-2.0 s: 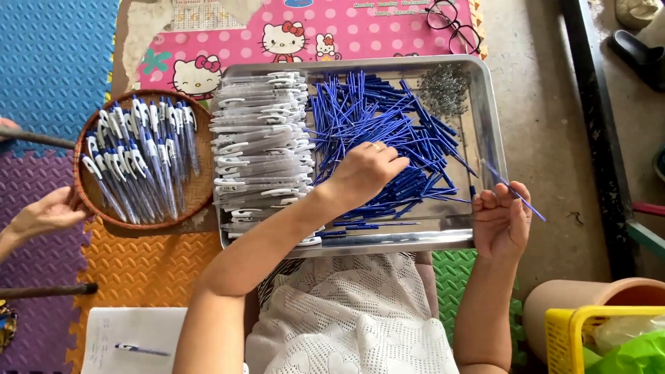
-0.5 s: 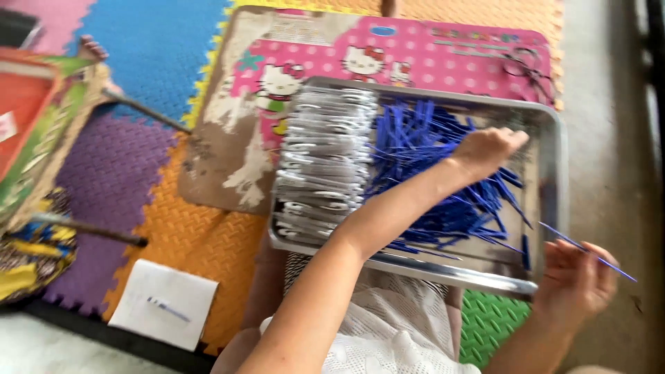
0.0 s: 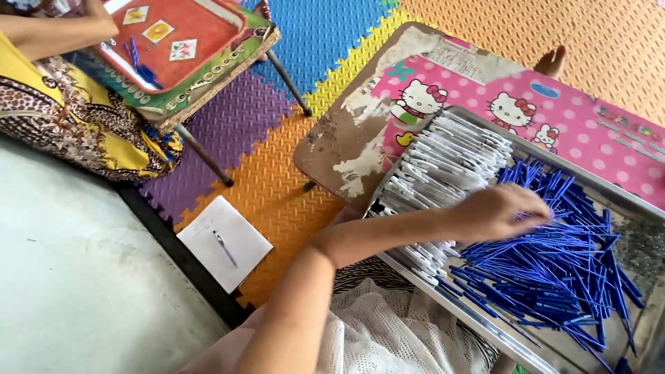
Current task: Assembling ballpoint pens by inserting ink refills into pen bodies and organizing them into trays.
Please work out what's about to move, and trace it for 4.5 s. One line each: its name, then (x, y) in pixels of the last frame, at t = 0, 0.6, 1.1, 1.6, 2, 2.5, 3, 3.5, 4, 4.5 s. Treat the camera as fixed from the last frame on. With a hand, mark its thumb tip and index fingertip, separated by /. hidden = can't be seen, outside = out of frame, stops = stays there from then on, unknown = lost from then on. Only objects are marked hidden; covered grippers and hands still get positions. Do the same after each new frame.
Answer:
metal tray of pen parts: (530, 249) (519, 245) (513, 230) (521, 220) (517, 227) stops
pink Hello Kitty lap table: (488, 171) (488, 171) (488, 171) (488, 171) (501, 171) (494, 186) (500, 183) (496, 165) stops
round woven basket: (362, 122) (362, 122) (362, 122) (362, 122) (362, 122) (362, 122) (362, 122) (359, 108) (349, 116) (351, 117)
thin blue ink refill: outside outside outside outside outside outside outside outside outside (659, 344)
left hand: (535, 224)/(547, 218) (372, 169)/(375, 171) (356, 160)/(360, 161) (360, 151)/(366, 152) (287, 142)/(291, 141) (272, 157)/(276, 157) (349, 163)/(353, 167) (359, 165)/(361, 169) (348, 156)/(349, 162) (365, 168)/(370, 163)

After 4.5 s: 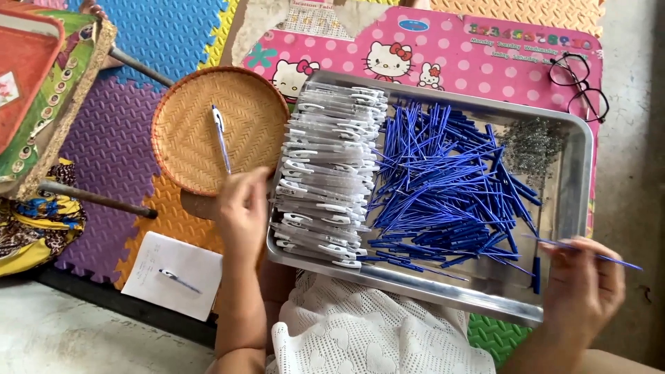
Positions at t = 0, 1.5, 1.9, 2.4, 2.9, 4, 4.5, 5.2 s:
thin blue ink refill: (589, 253) (445, 246) (485, 238) (484, 246) (482, 251) hidden hidden hidden
clear pen body with white clip: hidden hidden hidden (342, 210) (373, 219) (395, 260) (364, 231) (412, 237)
left hand: (263, 185)/(266, 176) (382, 235)/(390, 218) (315, 196)/(334, 186) (333, 212)/(324, 200) (364, 221)/(354, 210) (388, 266)/(399, 255) (370, 245)/(377, 232) (414, 259)/(424, 245)
right hand: (583, 252)/(575, 246) (456, 245)/(449, 240) (498, 240)/(494, 236) (493, 247)/(491, 242) (485, 252)/(477, 250) (435, 277)/(434, 249) (541, 200)/(536, 190) (479, 256)/(480, 246)

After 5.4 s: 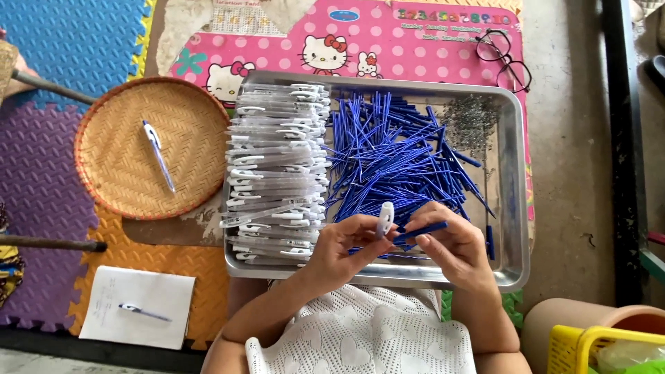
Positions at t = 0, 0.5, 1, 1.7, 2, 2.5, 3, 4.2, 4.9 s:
clear pen body with white clip: (382, 223) (386, 232) (392, 245) (406, 241) (402, 232) (408, 239) (403, 236) (397, 199) (392, 201)
dark blue pen plunger: (422, 231) (420, 234) (434, 218) (434, 210) (421, 199) (434, 209) (424, 209) (427, 174) hidden
left hand: (389, 247)/(392, 230) (386, 247)/(395, 232) (381, 255)/(402, 238) (389, 259)/(414, 250) (387, 251)/(412, 242) (394, 255)/(419, 246) (391, 254)/(416, 246) (395, 212)/(408, 185) (391, 213)/(405, 202)
right hand: (420, 237)/(409, 230) (420, 239)/(415, 228) (450, 215)/(435, 208) (430, 216)/(412, 207) (427, 221)/(414, 186) (438, 207)/(422, 202) (426, 218)/(413, 202) (424, 180)/(383, 192) (418, 165)/(397, 203)

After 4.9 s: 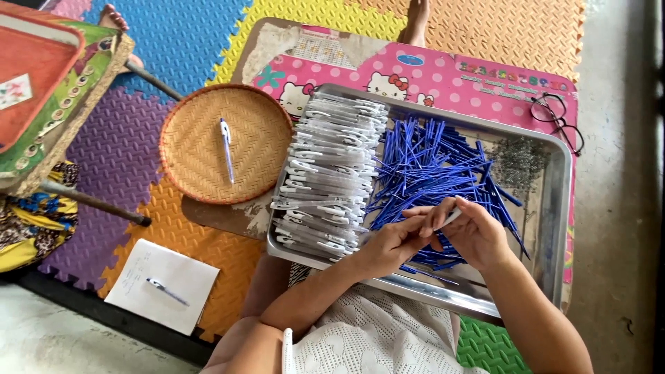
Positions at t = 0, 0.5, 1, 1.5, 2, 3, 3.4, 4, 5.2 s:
clear pen body with white clip: (441, 222) (437, 236) (429, 239) (222, 146) (232, 145) (231, 163) stops
dark blue pen plunger: hidden hidden hidden (219, 121) (231, 119) (239, 133) stops
thin blue ink refill: hidden hidden hidden hidden hidden hidden hidden (583, 268) (503, 279)
left hand: (431, 238)/(446, 230) (422, 251)/(439, 242) (416, 255)/(433, 230) (239, 154)/(215, 134) (238, 161)/(226, 144) (252, 215)/(250, 198) (281, 213)/(284, 203) (497, 220)/(502, 223) (426, 268)/(433, 258)
right hand: (464, 199)/(439, 229) (464, 216)/(442, 249) (418, 246)/(412, 216) (547, 238)/(592, 213) (553, 258)/(564, 244) (567, 257)/(584, 248) (525, 255)/(526, 240) (555, 268)/(561, 261) (509, 280)/(507, 261)

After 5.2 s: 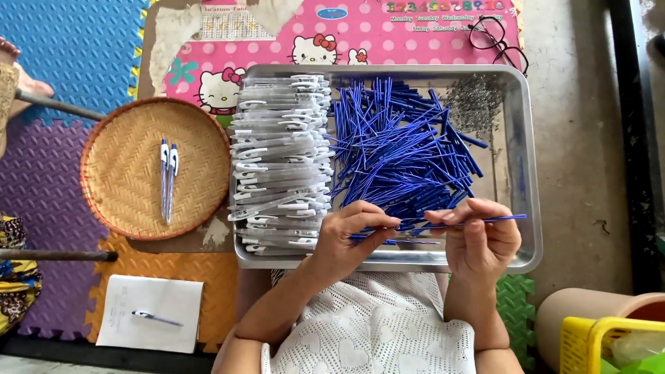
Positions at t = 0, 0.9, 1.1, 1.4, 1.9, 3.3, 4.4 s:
thin blue ink refill: (473, 221) (429, 212) (417, 206) (415, 209) (425, 224) hidden hidden
clear pen body with white clip: hidden hidden hidden hidden (292, 214) (339, 246) (348, 239)
left hand: (394, 232)/(398, 221) (398, 226)/(400, 218) (364, 221)/(365, 205) (281, 207)/(281, 198) (281, 217)/(270, 208) (335, 253)/(341, 240) (351, 250)/(359, 241)
right hand: (479, 221)/(474, 202) (428, 216)/(415, 215) (428, 208)/(413, 202) (427, 210)/(411, 204) (429, 226)/(413, 220) (407, 241)/(403, 223) (450, 230)/(448, 214)

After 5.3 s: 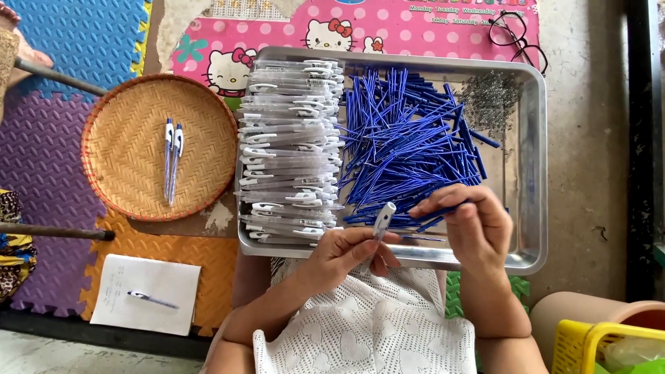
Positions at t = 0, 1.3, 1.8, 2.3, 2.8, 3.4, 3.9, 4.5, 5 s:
clear pen body with white clip: (168, 159) (168, 159) (168, 159) (168, 159) (168, 159) (168, 159) (168, 159) (143, 149) (143, 151)
dark blue pen plunger: (169, 121) (169, 121) (169, 121) (169, 121) (169, 121) (169, 121) (169, 121) (148, 123) (146, 122)
clear pen body with white clip: (379, 229) (394, 234) (391, 229) (397, 227) (398, 228) (400, 223) (175, 147) (151, 148) (170, 159)
dark blue pen plunger: (439, 212) (417, 207) (410, 204) (418, 212) (420, 213) (426, 205) (176, 115) (164, 123) (178, 137)
assembled blue and white pen: (176, 164) (176, 164) (176, 164) (176, 164) (176, 164) (176, 164) (161, 157) (146, 150) (152, 153)
left hand: (377, 246)/(397, 241) (384, 253)/(401, 244) (384, 247)/(400, 235) (382, 240)/(394, 235) (382, 239)/(390, 246) (384, 239)/(392, 237) (177, 163)/(171, 156) (146, 166)/(135, 153) (151, 171)/(138, 159)
right hand: (466, 207)/(438, 205) (427, 216)/(407, 194) (398, 232)/(398, 187) (389, 229)/(377, 202) (427, 200)/(389, 213) (388, 226)/(394, 188) (561, 199)/(544, 190) (531, 197)/(541, 178) (522, 198)/(527, 180)

